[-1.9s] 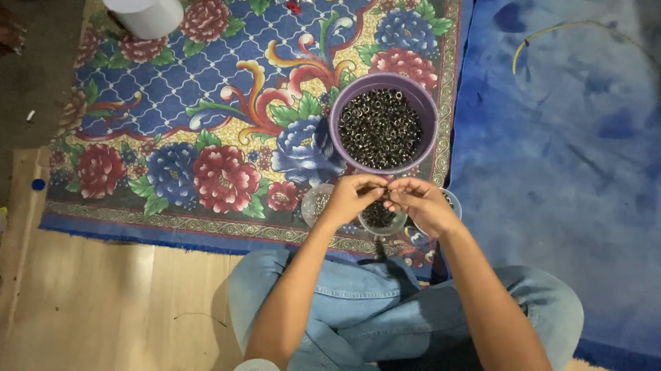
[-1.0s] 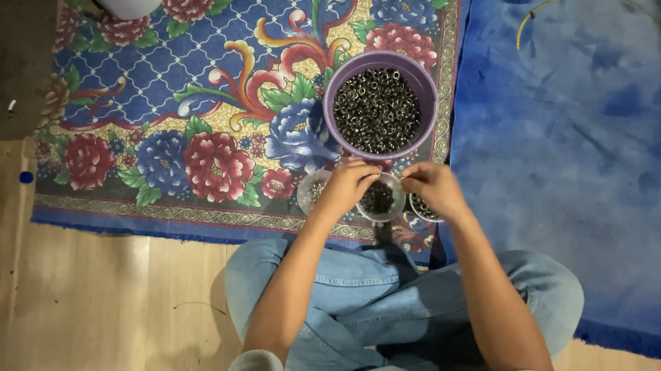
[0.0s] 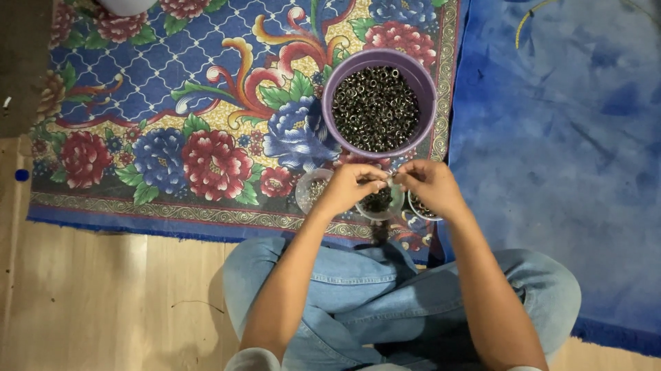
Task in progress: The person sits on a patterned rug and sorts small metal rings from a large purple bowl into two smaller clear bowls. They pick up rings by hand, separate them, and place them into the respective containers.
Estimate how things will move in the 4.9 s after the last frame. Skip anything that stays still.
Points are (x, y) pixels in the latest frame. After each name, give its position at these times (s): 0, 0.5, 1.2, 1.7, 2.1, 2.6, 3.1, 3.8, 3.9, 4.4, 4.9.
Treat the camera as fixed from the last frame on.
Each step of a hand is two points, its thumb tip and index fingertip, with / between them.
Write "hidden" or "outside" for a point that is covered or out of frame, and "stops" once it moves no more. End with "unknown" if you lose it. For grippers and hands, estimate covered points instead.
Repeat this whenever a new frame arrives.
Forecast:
small metal ring: (391, 176) (394, 181) (398, 189) hidden hidden hidden hidden hidden hidden hidden hidden
small metal ring: hidden hidden hidden hidden hidden hidden (384, 147) (384, 174) stops
left hand: (382, 184)/(389, 175) (386, 189)/(388, 182) (393, 191)/(396, 188) (381, 186)/(385, 181) (376, 188)/(378, 184) (373, 187)/(376, 181) (374, 179)/(375, 168) (382, 185)/(381, 173) (380, 179)/(380, 170) stops
right hand: (399, 179)/(396, 174) (436, 197)/(433, 195) (401, 193)/(398, 186) (452, 180)/(447, 181) (399, 140)/(395, 131) (381, 134)/(378, 130) (388, 151)/(386, 144) (388, 171)/(388, 167) (384, 173)/(384, 169) (391, 165)/(391, 163) (387, 169)/(387, 163)

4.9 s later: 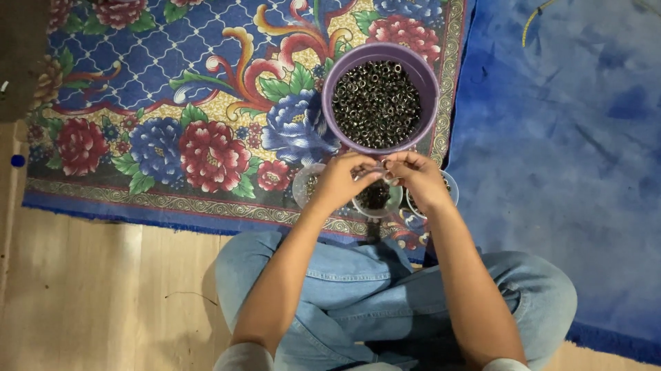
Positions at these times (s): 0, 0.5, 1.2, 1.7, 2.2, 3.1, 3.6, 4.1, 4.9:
small metal ring: (383, 167) (378, 169) (426, 171) (424, 168) hidden hidden hidden hidden hidden
small metal ring: hidden hidden hidden hidden hidden hidden hidden (389, 134) (378, 165)
left hand: (378, 179)/(377, 167) (351, 171)/(351, 172) (350, 183)/(350, 179) (353, 184)/(355, 177) (354, 184)/(356, 177) (355, 185)/(356, 178) (356, 185)/(357, 178) (358, 185)/(360, 178) (374, 172)/(376, 163)
right hand: (388, 165)/(388, 159) (381, 173)/(382, 163) (413, 172)/(412, 163) (409, 169)/(406, 158) (400, 175)/(405, 164) (394, 132)/(396, 124) (397, 134)/(394, 136) (393, 133)/(391, 127) (383, 170)/(382, 162)

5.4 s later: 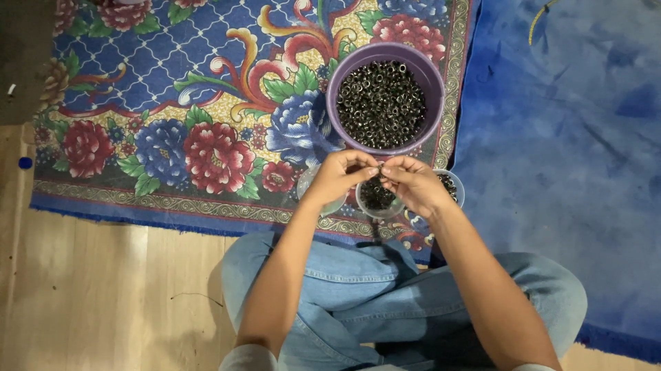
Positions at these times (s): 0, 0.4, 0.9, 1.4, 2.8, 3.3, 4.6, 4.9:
small metal ring: (380, 168) (380, 166) (379, 166) (377, 169) (410, 169) hidden (391, 172) hidden
left hand: (377, 174)/(378, 165) (377, 169)/(380, 156) (371, 170)/(374, 161) (370, 172)/(373, 164) (386, 183)/(390, 176) (381, 186)/(386, 180) (380, 170)/(385, 172) (379, 172)/(381, 169)
right hand: (384, 171)/(385, 164) (384, 170)/(386, 163) (375, 172)/(383, 161) (376, 175)/(381, 165) (411, 173)/(407, 166) (443, 185)/(445, 172) (401, 170)/(397, 170) (468, 171)/(465, 168)

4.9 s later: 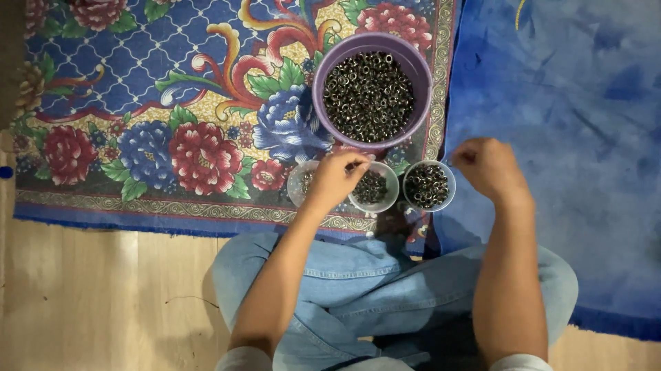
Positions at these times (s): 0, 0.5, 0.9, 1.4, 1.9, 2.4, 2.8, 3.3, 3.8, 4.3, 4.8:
right hand: (458, 161)/(455, 158) (435, 146)/(439, 140) (385, 121)/(380, 118) (377, 124)/(375, 123) (408, 145)/(406, 140) (440, 192)/(439, 179) (392, 128)/(392, 125) (372, 126)/(366, 123) (368, 123)/(364, 119) (441, 182)/(441, 177) (391, 133)/(389, 128)

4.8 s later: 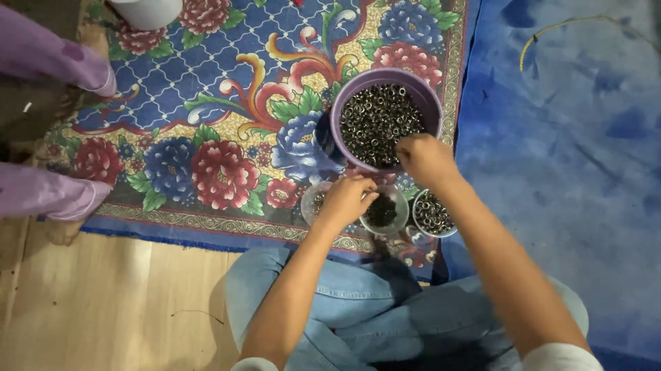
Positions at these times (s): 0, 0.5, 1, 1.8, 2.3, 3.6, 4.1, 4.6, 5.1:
right hand: (403, 158)/(402, 154) (379, 142)/(374, 141) (427, 170)/(422, 166) (424, 187)/(425, 189) (375, 146)/(373, 144) (452, 205)/(449, 208) (388, 157)/(385, 155) (379, 150)/(374, 149) (406, 161)/(403, 144)

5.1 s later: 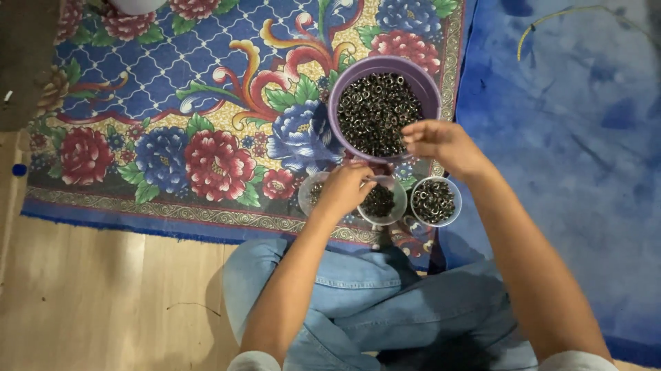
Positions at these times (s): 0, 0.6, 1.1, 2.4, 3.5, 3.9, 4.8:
left hand: (373, 186)/(375, 180) (367, 182)/(370, 177) (367, 134)/(370, 132) (370, 127)/(372, 126) (386, 192)/(387, 182) stops
right hand: (408, 150)/(405, 133) (438, 194)/(442, 188) (423, 187)/(429, 187) (417, 180)/(421, 176) (385, 185)/(385, 182) (391, 183)/(390, 185) (446, 185)/(442, 185)

